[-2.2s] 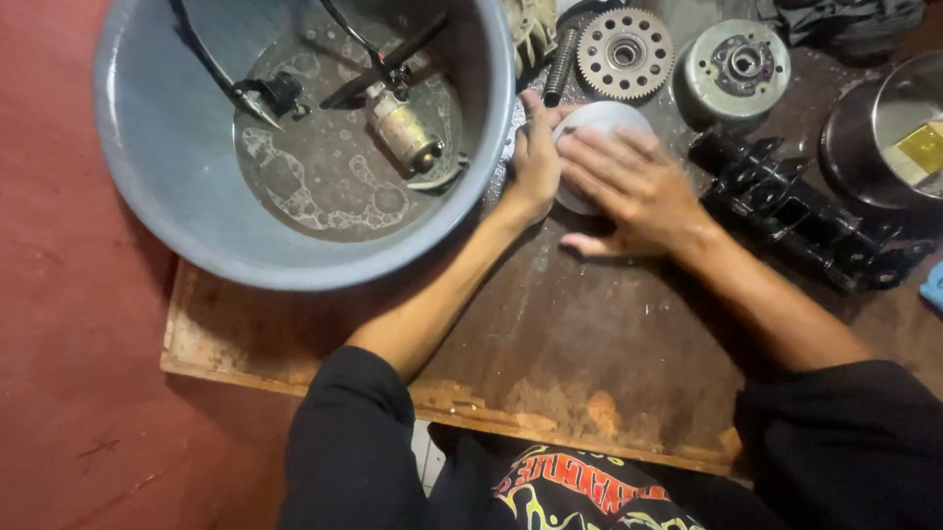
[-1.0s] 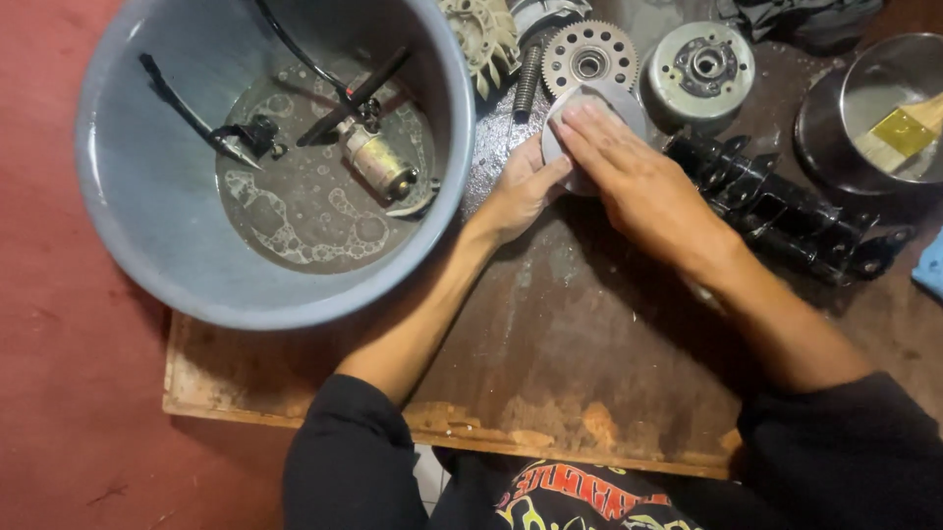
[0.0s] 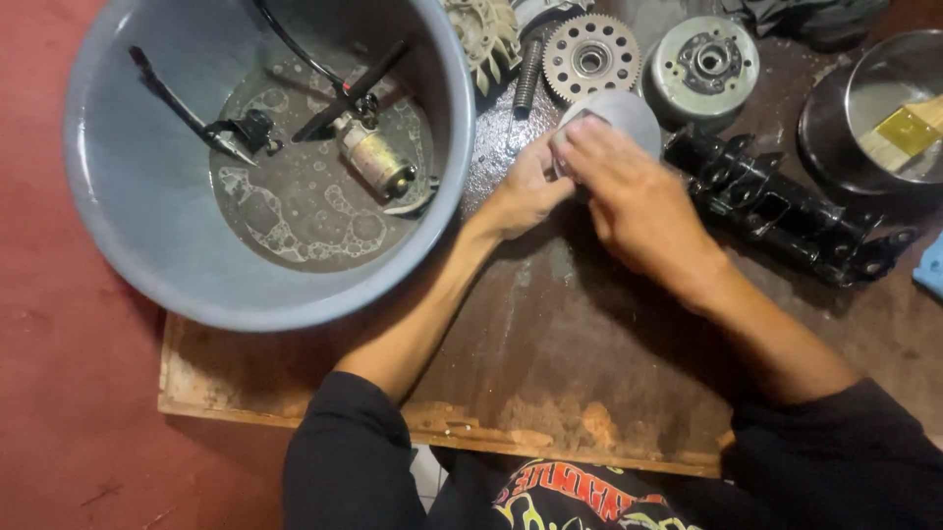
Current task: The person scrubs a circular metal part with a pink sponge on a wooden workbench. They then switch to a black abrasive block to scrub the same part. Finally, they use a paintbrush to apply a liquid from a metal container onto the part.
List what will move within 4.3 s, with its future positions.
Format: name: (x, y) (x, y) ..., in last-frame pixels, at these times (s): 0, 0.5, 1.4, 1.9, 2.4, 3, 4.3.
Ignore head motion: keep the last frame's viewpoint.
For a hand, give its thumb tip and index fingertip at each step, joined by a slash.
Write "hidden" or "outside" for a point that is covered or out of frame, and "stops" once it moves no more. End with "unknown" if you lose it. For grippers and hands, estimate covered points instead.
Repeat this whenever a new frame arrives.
round silver metal pulley disc: (607, 144) (594, 134) (579, 149) (592, 160) (586, 163) (575, 152) (566, 143)
small dark abrasive pad: (579, 127) (612, 93) (572, 103) (560, 149) (585, 118) (575, 155) hidden
left hand: (584, 180)/(594, 133) (582, 157)/(583, 122) (531, 113)/(571, 120) (520, 118)/(563, 161) (540, 128)/(572, 160) (529, 119)/(556, 125) (538, 120)/(554, 115)
right hand: (600, 192)/(564, 141) (623, 136)/(617, 71) (590, 141)/(576, 98) (592, 191)/(558, 154) (596, 163)/(586, 113) (581, 209)/(571, 163) (589, 223)/(592, 138)

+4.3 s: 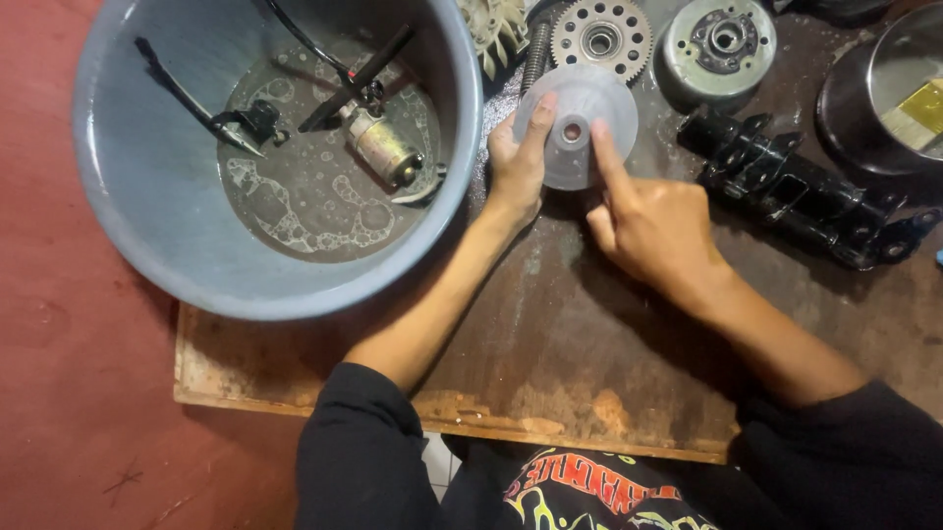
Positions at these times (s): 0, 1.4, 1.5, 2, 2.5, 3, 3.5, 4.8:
round silver metal pulley disc: (575, 128) (589, 145) (593, 148) (586, 146) (590, 151) (573, 135) (570, 125) (590, 132)
small dark abrasive pad: hidden hidden hidden (606, 101) (586, 88) (604, 101) (619, 103) (614, 76)
left hand: (546, 104)/(563, 99) (562, 110)/(585, 110) (561, 111)/(586, 113) (546, 104)/(581, 119) (533, 108)/(550, 153) (545, 101)/(565, 94) (530, 92)/(563, 93) (557, 103)/(581, 106)
right hand: (598, 212)/(602, 123) (644, 153)/(617, 97) (697, 95)/(691, 36) (623, 138)/(607, 87) (596, 157)/(576, 109) (626, 147)/(605, 109) (634, 159)/(602, 138) (617, 129)/(613, 71)

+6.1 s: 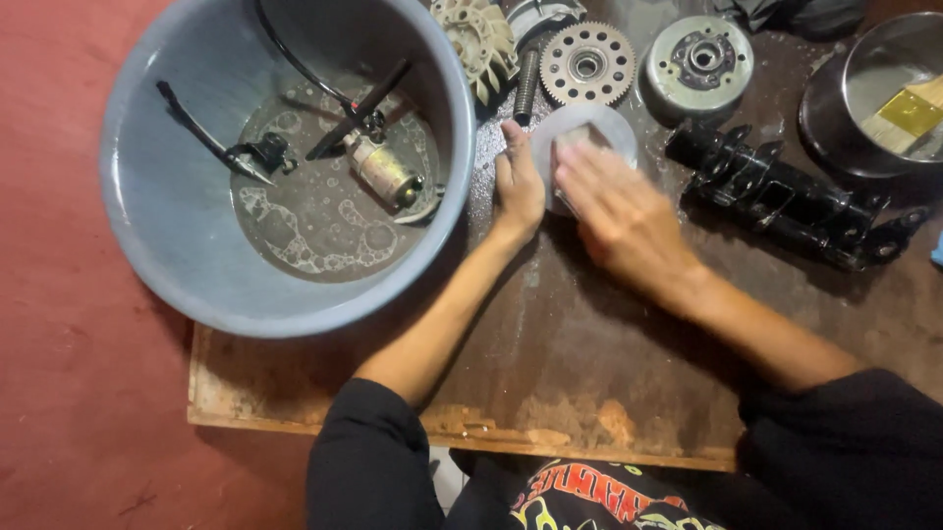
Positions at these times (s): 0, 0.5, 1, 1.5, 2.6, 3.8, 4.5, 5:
round silver metal pulley disc: (582, 158) (585, 157) (582, 162) (578, 166) (583, 179) (575, 153) (584, 144) (587, 147)
small dark abrasive pad: (575, 147) (599, 109) (583, 147) (588, 160) (613, 130) (607, 137) (558, 182) (568, 168)
left hand: (506, 129)/(534, 173) (516, 124)/(528, 174) (522, 125)/(535, 167) (524, 132)/(558, 132) (548, 150)/(564, 175) (516, 137)/(556, 134) (531, 140)/(567, 148) (537, 146)/(566, 141)
right hand: (586, 199)/(562, 167) (616, 163)/(599, 120) (599, 194)/(573, 178) (598, 211)/(588, 183) (607, 187)/(603, 138) (614, 189)/(600, 147) (587, 217)/(560, 189) (587, 205)/(572, 165)

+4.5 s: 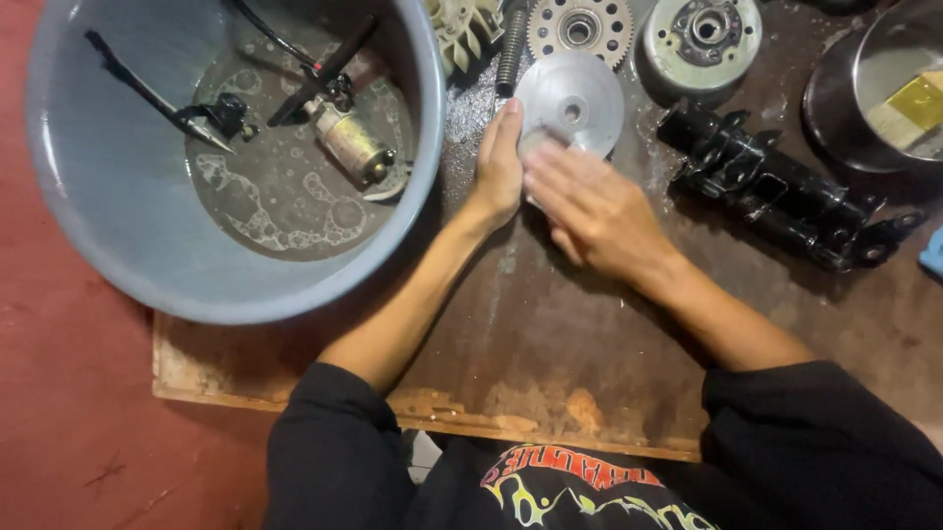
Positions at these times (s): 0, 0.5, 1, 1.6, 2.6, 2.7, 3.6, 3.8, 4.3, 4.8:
round silver metal pulley disc: (570, 109) (574, 113) (560, 106) (571, 125) (590, 159) (589, 160) (580, 137) (584, 151) (580, 140) (562, 115)
small dark abrasive pad: (539, 152) (550, 136) (559, 150) (593, 112) (556, 130) (586, 110) (582, 120) (572, 121) (603, 104) (564, 132)
left hand: (512, 103)/(552, 113) (519, 110)/(551, 105) (508, 104)/(533, 86) (572, 141)/(564, 100) (520, 123)/(568, 110) (531, 127)/(568, 114) (528, 104)/(563, 115) (529, 110)/(566, 135) (525, 113)/(563, 115) (516, 101)/(541, 92)
right hand: (569, 191)/(540, 159) (570, 178)/(554, 133) (581, 186)/(564, 148) (592, 169)/(592, 116) (563, 184)/(550, 145) (580, 156)/(578, 101) (571, 186)/(575, 136) (592, 155)/(588, 105) (599, 160)/(588, 110) (580, 183)/(572, 136)

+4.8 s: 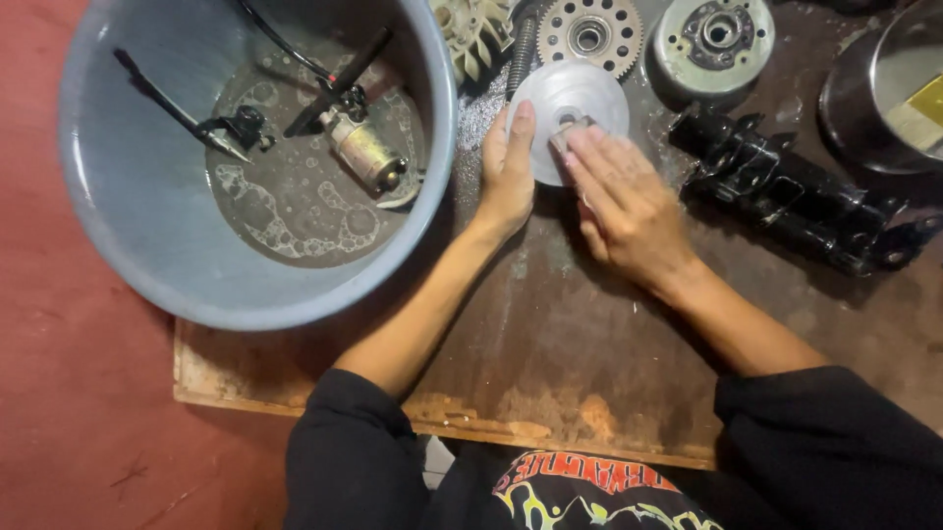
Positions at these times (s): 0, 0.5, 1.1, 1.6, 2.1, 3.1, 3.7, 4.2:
round silver metal pulley disc: (567, 121) (565, 116) (585, 133) (596, 145) (597, 150) (556, 124) (585, 157) (566, 141)
small dark abrasive pad: (569, 138) (581, 117) (577, 116) (618, 109) (594, 116) (594, 106) (605, 102) (588, 113)
left hand: (521, 108)/(545, 99) (517, 113)/(537, 98) (514, 123)/(564, 117) (558, 131)/(581, 112) (547, 122)/(578, 134) (506, 105)/(538, 96) (548, 121)/(573, 124) (507, 114)/(546, 128)
right hand: (585, 188)/(576, 142) (597, 163)/(593, 113) (590, 165)/(582, 110) (615, 146)/(613, 91) (589, 187)/(584, 132) (602, 165)/(598, 116) (604, 154)/(605, 103) (586, 191)/(585, 131)

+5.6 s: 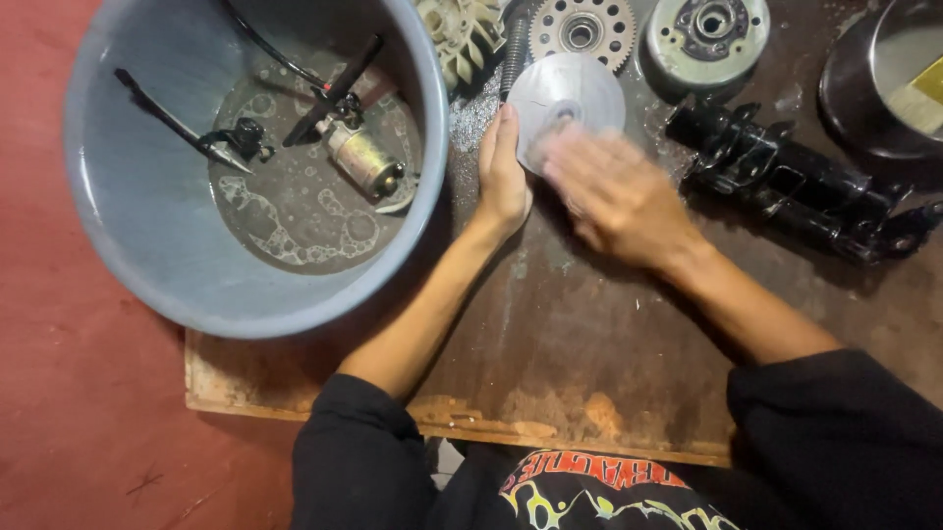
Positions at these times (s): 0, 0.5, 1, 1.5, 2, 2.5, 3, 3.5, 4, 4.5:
round silver metal pulley disc: (566, 113) (576, 114) (585, 144) (581, 154) (588, 161) (562, 131) (570, 136) (555, 133) (549, 122) (555, 112)
small dark abrasive pad: (551, 146) (576, 109) (566, 152) (591, 119) (575, 123) (588, 115) (570, 139) (590, 129) (598, 114) (563, 131)
left hand: (502, 116)/(511, 98) (518, 118)/(538, 94) (536, 124)/(568, 105) (535, 118)/(574, 125) (527, 126)/(578, 142) (522, 106)/(549, 109) (511, 106)/(553, 117) (496, 106)/(538, 104) (491, 102)/(531, 99) (493, 107)/(517, 87)
right hand: (589, 162)/(561, 127) (586, 170)/(574, 117) (609, 154)/(599, 111) (608, 138)/(599, 106) (590, 157)/(569, 127) (594, 175)/(565, 142) (585, 182)/(559, 150) (593, 182)/(588, 123) (606, 161)/(595, 112) (572, 182)/(547, 157)

